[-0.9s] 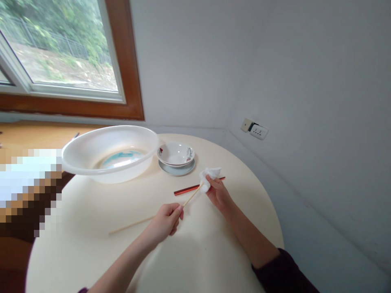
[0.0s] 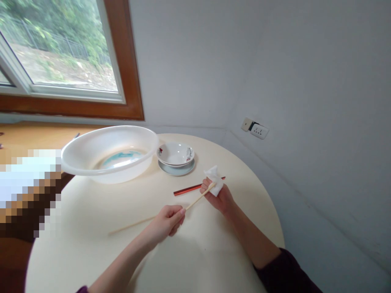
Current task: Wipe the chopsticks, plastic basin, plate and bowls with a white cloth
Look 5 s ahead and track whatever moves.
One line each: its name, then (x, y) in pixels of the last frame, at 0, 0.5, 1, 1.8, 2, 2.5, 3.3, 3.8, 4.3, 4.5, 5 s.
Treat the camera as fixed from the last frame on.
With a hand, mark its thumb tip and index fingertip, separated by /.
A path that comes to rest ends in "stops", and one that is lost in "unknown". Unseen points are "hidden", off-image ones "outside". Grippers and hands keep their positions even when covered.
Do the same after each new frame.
white cloth: (214, 180) (203, 187) (197, 196) (207, 185) (216, 176) (208, 184) (199, 194) stops
light wooden chopstick: (197, 200) (181, 183) (155, 199) (170, 195) (190, 187) (184, 192) (188, 193) (189, 195) (187, 196) (189, 195) (185, 197)
left hand: (189, 208)/(179, 223) (181, 200)/(182, 209) (184, 203)/(183, 204) (173, 193)/(173, 196) (168, 191)/(168, 192) (171, 196)/(174, 198) (164, 192)/(167, 186) (163, 194)/(167, 192) (163, 197)/(167, 195) stops
right hand: (208, 178)/(215, 184) (199, 192)/(199, 188) (189, 205)/(194, 206) (199, 189)/(204, 193) (209, 176)/(216, 184) (203, 183)/(200, 181) (199, 194)/(193, 195) (201, 194)/(195, 195) (201, 193)/(194, 195) (201, 192)/(195, 194) (194, 194)/(192, 196)

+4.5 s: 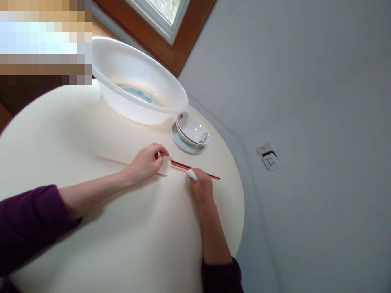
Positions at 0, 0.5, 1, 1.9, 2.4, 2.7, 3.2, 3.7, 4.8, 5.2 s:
white cloth: (192, 174) (191, 174) (170, 181) (175, 180) (202, 171) (217, 171) (220, 169) (217, 171) (201, 172) (199, 172)
light wooden chopstick: (126, 164) (126, 164) (126, 164) (126, 164) (172, 163) (185, 166) (189, 162) stops
left hand: (162, 157)/(167, 158) (161, 158)/(168, 159) (160, 159)/(167, 160) (162, 159)/(168, 161) (169, 159)/(172, 163) (171, 162)/(169, 168) (169, 161)/(163, 170) (169, 161)/(167, 169) (170, 162)/(167, 170) (171, 165)/(168, 171)
right hand: (194, 175)/(187, 174) (189, 173)/(185, 174) (170, 181)/(162, 177) (178, 185)/(170, 180) (196, 170)/(196, 169) (211, 166)/(209, 169) (211, 166)/(216, 164) (209, 165)/(210, 169) (201, 171)/(203, 167) (197, 171)/(199, 168)

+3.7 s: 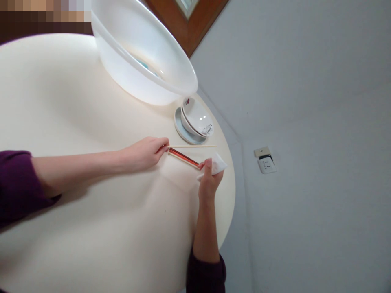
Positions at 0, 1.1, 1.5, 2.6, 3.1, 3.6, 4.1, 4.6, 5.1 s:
white cloth: (216, 165) (201, 164) (198, 164) (194, 160) (194, 160) (182, 155) (209, 159) (207, 157) (210, 156)
light wooden chopstick: (191, 146) (192, 147) (193, 149) (202, 157) (204, 157) (200, 160) (190, 158) (184, 137) (180, 144)
left hand: (168, 148)/(165, 155) (170, 149)/(165, 157) (170, 151)/(166, 158) (174, 156)/(173, 163) (175, 162)/(182, 165) (173, 164)/(167, 173) (176, 156)/(165, 164) (177, 133)/(165, 144) (173, 140)/(159, 147)
right hand: (210, 158)/(209, 162) (200, 162)/(203, 159) (197, 162)/(199, 160) (197, 161)/(199, 156) (199, 160)/(208, 153) (177, 160)/(175, 162) (214, 159)/(210, 162) (210, 159)/(205, 162) (211, 158)/(206, 161)

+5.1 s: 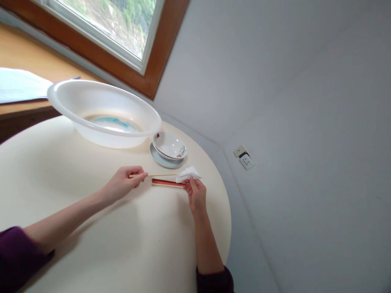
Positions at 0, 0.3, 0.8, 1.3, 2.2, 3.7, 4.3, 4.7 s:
white cloth: (189, 174) (181, 177) (176, 184) (154, 197) (155, 184) (172, 181) (191, 180) (199, 186)
light wooden chopstick: (157, 175) (155, 178) (153, 176) (147, 163) (168, 172) (165, 185) (170, 180) (165, 176)
left hand: (149, 174)/(139, 184) (149, 175)/(136, 183) (147, 170)/(133, 178) (153, 174)/(149, 181) (159, 181)/(155, 193) (162, 189)/(147, 197) (156, 185)/(143, 193) (154, 185)/(150, 191)
right hand: (190, 176)/(188, 180) (181, 180)/(180, 184) (177, 183)/(174, 184) (155, 192)/(150, 190) (161, 183)/(160, 194) (174, 177)/(171, 183) (195, 176)/(191, 181) (204, 176)/(203, 179)

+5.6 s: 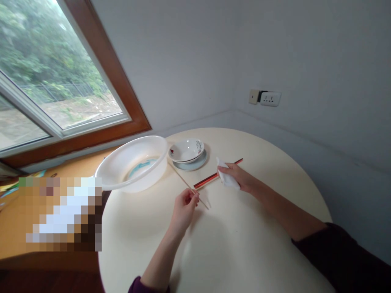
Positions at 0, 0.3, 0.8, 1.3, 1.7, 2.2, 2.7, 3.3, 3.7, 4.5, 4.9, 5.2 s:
white cloth: (227, 176) (222, 187) (220, 196) (227, 188) (236, 180) (239, 177) (240, 173) (235, 170) (233, 168) (231, 169) stops
light wooden chopstick: (188, 186) (188, 192) (183, 196) (196, 191) (211, 186) (216, 185) (217, 181) stops
left hand: (201, 192)/(199, 199) (205, 195)/(203, 199) (207, 196)/(207, 198) (196, 191)/(195, 191) (193, 192)/(192, 192) (194, 197)/(198, 196) (192, 203)/(199, 197) (194, 206)/(202, 199) (194, 206)/(202, 200) (194, 207)/(202, 199) (191, 203)/(198, 198) (185, 196)/(191, 196)
right hand: (216, 168)/(216, 172) (210, 188)/(205, 185) (209, 201)/(212, 202) (217, 193)/(222, 193) (227, 184)/(232, 185) (233, 179)/(234, 178) (236, 174)/(234, 175) unknown

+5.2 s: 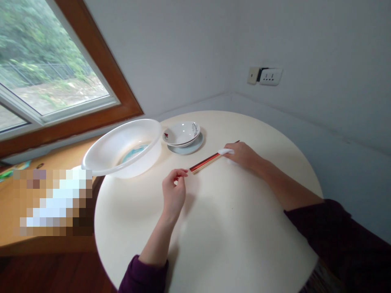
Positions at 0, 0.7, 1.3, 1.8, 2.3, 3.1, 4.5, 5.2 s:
white cloth: (225, 151) (209, 167) (201, 177) (203, 178) (211, 168) (236, 147) (245, 139) (208, 173)
light wooden chopstick: (211, 161) (211, 161) (215, 159) (215, 159) (219, 154) (242, 140) stops
light wooden chopstick: (212, 163) (212, 163) (216, 160) (216, 159) (221, 155) (243, 141) (240, 143) (240, 143)
pair of red chopsticks: (214, 155) (214, 155) (215, 155) (215, 154) (222, 149) (244, 136) stops
left hand: (181, 178)/(187, 178) (180, 178)/(186, 178) (180, 178)/(186, 177) (180, 178)/(186, 177) (179, 178)/(185, 178) (180, 179)/(185, 179) (181, 178)/(186, 178) (202, 180)/(200, 175)
right hand: (223, 153)/(224, 155) (208, 167)/(209, 171) (207, 175)/(198, 161) (204, 177)/(200, 162) (210, 169)/(206, 155) (235, 149)/(229, 141) (239, 139)/(239, 140) (206, 174)/(206, 170)

